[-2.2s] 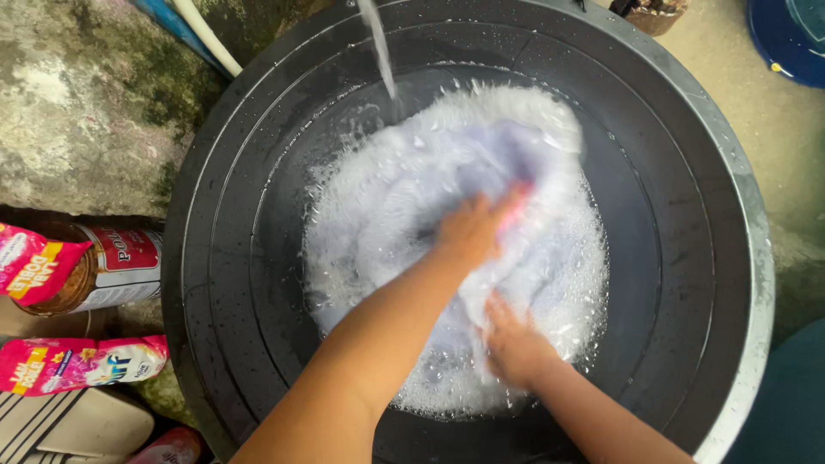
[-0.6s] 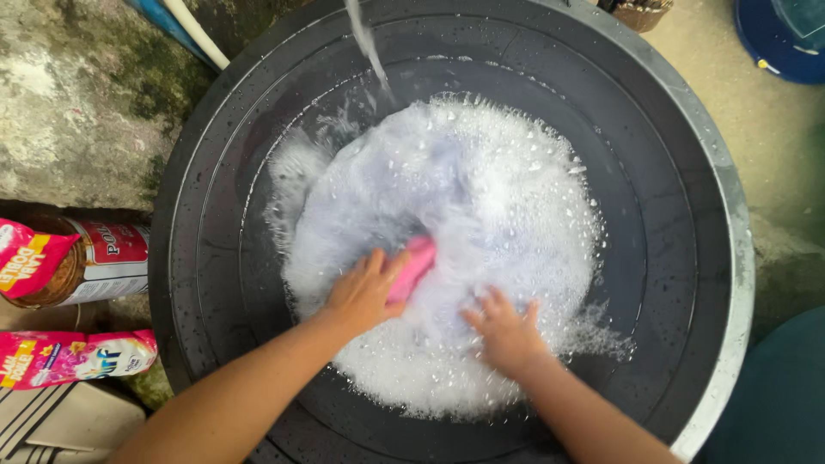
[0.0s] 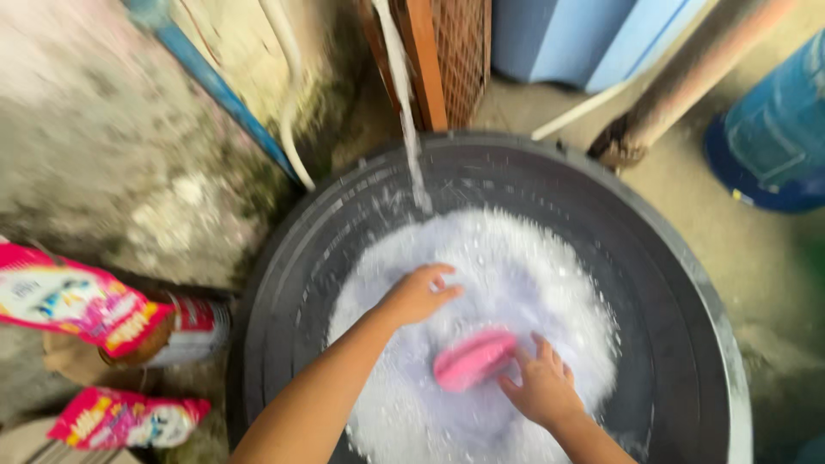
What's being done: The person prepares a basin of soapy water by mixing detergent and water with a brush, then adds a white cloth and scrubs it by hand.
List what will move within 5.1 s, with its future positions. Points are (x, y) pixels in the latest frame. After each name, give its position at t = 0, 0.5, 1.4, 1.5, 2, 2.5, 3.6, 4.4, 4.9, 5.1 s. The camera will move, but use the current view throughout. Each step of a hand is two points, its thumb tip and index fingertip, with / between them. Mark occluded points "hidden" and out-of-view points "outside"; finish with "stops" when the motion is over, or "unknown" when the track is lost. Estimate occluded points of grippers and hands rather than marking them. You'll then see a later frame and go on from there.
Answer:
left hand: (461, 304)/(453, 277) (418, 56)/(431, 66) (381, 42)/(396, 57) (392, 41)/(406, 33) (442, 45)/(445, 94) (400, 30)/(388, 21) (337, 195)/(361, 144) (419, 68)/(426, 80) (476, 262)/(458, 220) (465, 385)/(470, 339)
right hand: (500, 382)/(507, 345) (418, 163)/(415, 156) (389, 59)/(372, 51) (381, 74)/(377, 51) (481, 74)/(470, 56) (405, 40)/(374, 54) (381, 74)/(406, 112) (420, 72)/(391, 86) (451, 214)/(445, 202) (459, 318)/(460, 297)

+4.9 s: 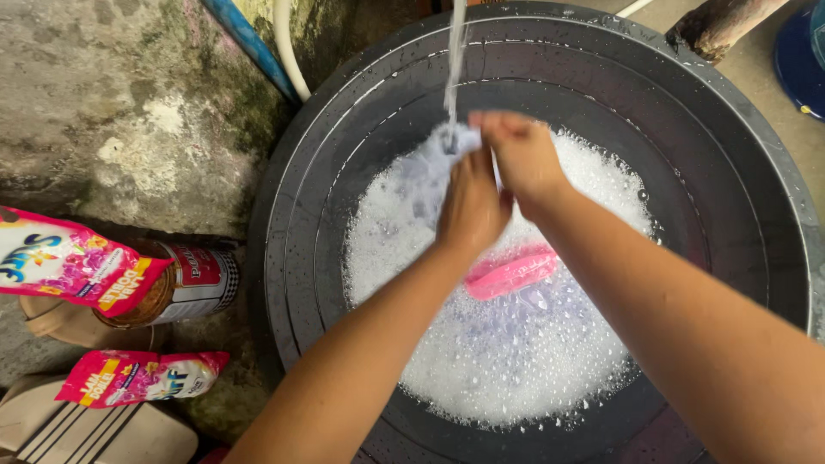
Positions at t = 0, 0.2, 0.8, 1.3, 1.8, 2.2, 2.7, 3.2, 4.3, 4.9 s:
pink scrub brush: (512, 272) (502, 292) (476, 289) (492, 235) (507, 185) (439, 214) (448, 251) (492, 327) (558, 234) (475, 275)
left hand: (507, 191)/(485, 144) (490, 323)/(492, 277) (464, 299)/(459, 272) (536, 288)/(546, 268) (496, 223)/(493, 174) (426, 247)/(422, 197) (436, 290)/(432, 238) (480, 348)/(504, 322) (546, 259)/(545, 243) (461, 289)/(472, 248)
right hand: (481, 135)/(471, 122) (485, 255)/(483, 233) (552, 290)/(550, 262) (559, 288)/(559, 258) (552, 290)/(552, 261) (549, 287)/(549, 257) (547, 287)/(549, 257) (551, 286)/(555, 255) (552, 296)/(555, 272) (546, 297)/(546, 271)

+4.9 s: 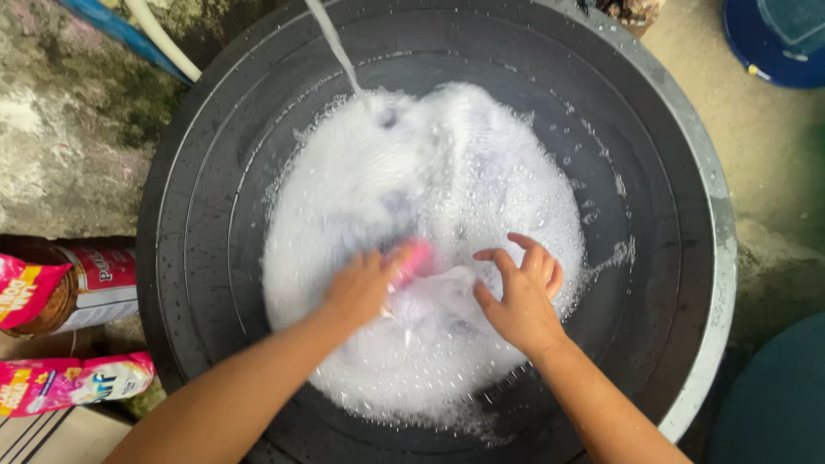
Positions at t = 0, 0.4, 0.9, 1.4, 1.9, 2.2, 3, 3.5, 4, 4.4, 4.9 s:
pink scrub brush: (406, 263) (404, 217) (413, 137) (395, 275) outside stops
left hand: (396, 277)/(407, 232) (411, 254)/(414, 201) (423, 178)/(404, 122) (358, 259)/(404, 235) outside outside outside (547, 311)/(561, 254) outside outside outside
right hand: (475, 291)/(476, 262) (472, 293)/(474, 261) (474, 292)/(474, 260) (477, 311)/(479, 267) (387, 195)/(396, 153) outside outside (546, 360)/(589, 299) outside outside outside

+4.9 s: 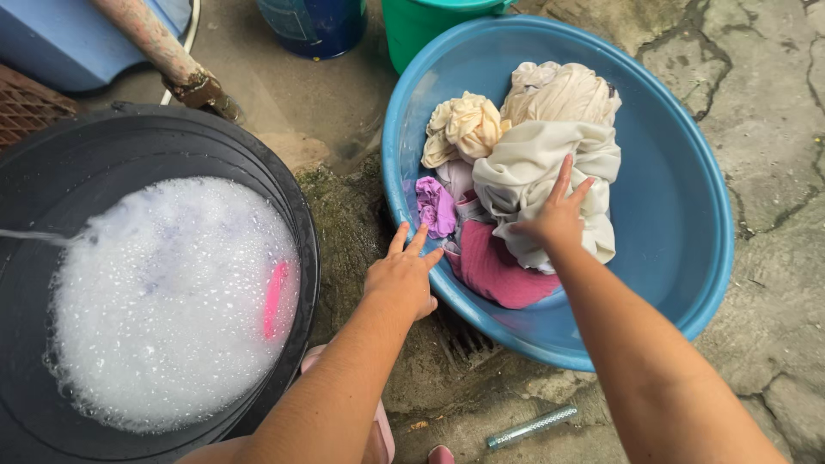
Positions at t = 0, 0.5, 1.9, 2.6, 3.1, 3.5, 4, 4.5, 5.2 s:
white curtain with metal eyelets: (544, 191) (537, 197) (212, 213) (88, 331) (84, 312) (147, 269) (192, 275) (184, 300) (198, 272)
left hand: (429, 307)/(439, 252) (450, 293)/(434, 197) (38, 263)/(86, 225) outside (130, 393)/(85, 354) (168, 335)/(132, 311) (204, 357)/(197, 342) (174, 391)/(188, 367) (190, 348)/(167, 317)
right hand: (510, 231)/(576, 159) (511, 246)/(510, 227) (329, 190)/(327, 168) (120, 249)/(114, 204) (167, 293)/(138, 236) (161, 299)/(148, 271) (225, 309)/(224, 291) (249, 306)/(221, 295) (258, 275)/(231, 249)

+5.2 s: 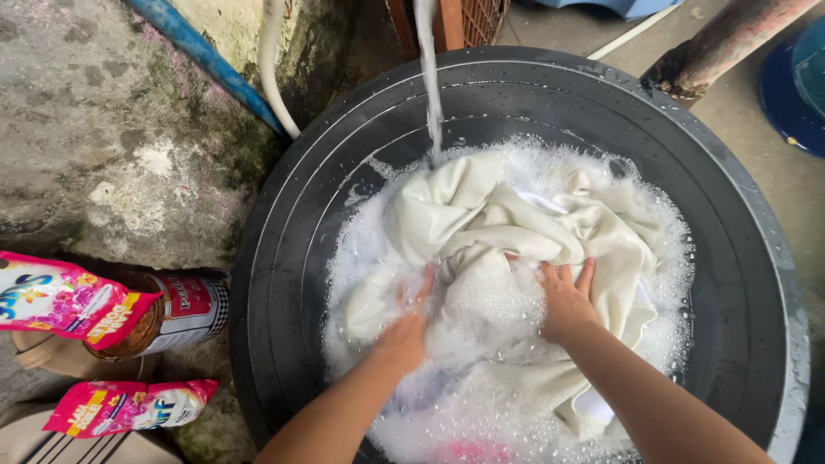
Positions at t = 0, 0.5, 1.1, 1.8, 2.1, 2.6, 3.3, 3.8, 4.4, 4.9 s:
white curtain with metal eyelets: (503, 277) (506, 285) (495, 271) (499, 253) (503, 287) (531, 321) (519, 276) (529, 297) (522, 296) (537, 306)
left hand: (440, 355)/(442, 294) (418, 368)/(412, 325) (415, 223)/(412, 180) (414, 289)/(401, 245) (434, 306)/(426, 263) (423, 277)/(400, 258) (439, 336)/(437, 284) (365, 269)/(358, 255) (432, 329)/(410, 273) (442, 326)/(456, 316)
right hand: (534, 326)/(532, 270) (508, 384)/(505, 379) (590, 276)/(644, 230) (550, 300)/(533, 257) (526, 314)/(523, 268) (612, 325)/(620, 275) (530, 344)/(532, 300) (629, 326)/(650, 350) (511, 383)/(530, 306) (428, 399)/(444, 316)

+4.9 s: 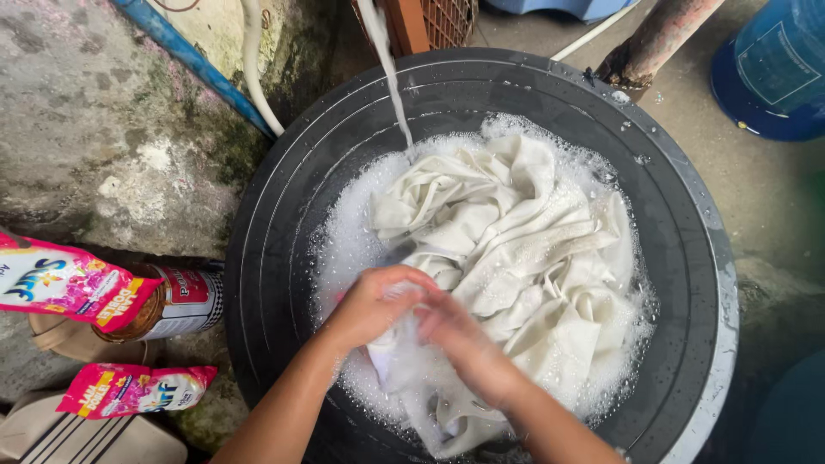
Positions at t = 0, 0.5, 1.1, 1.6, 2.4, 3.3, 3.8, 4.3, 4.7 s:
white curtain with metal eyelets: (503, 271) (497, 276) (482, 279) (447, 281) (529, 260) (449, 284) (477, 289) (480, 304) (476, 308)
left hand: (419, 296)/(432, 286) (437, 281)/(438, 266) (409, 300)/(424, 293) (268, 211)/(279, 200) (382, 286)/(370, 229) (372, 208)/(371, 212) (379, 209)/(383, 191) (453, 244)/(456, 243) (385, 238)/(393, 219)
right hand: (407, 357)/(422, 288) (455, 332)/(445, 308) (465, 301)/(436, 272) (502, 328)/(496, 298) (727, 88)/(699, 96) (484, 339)/(507, 302) (604, 244)/(585, 241) (499, 272)/(528, 174) (500, 218)/(505, 221)

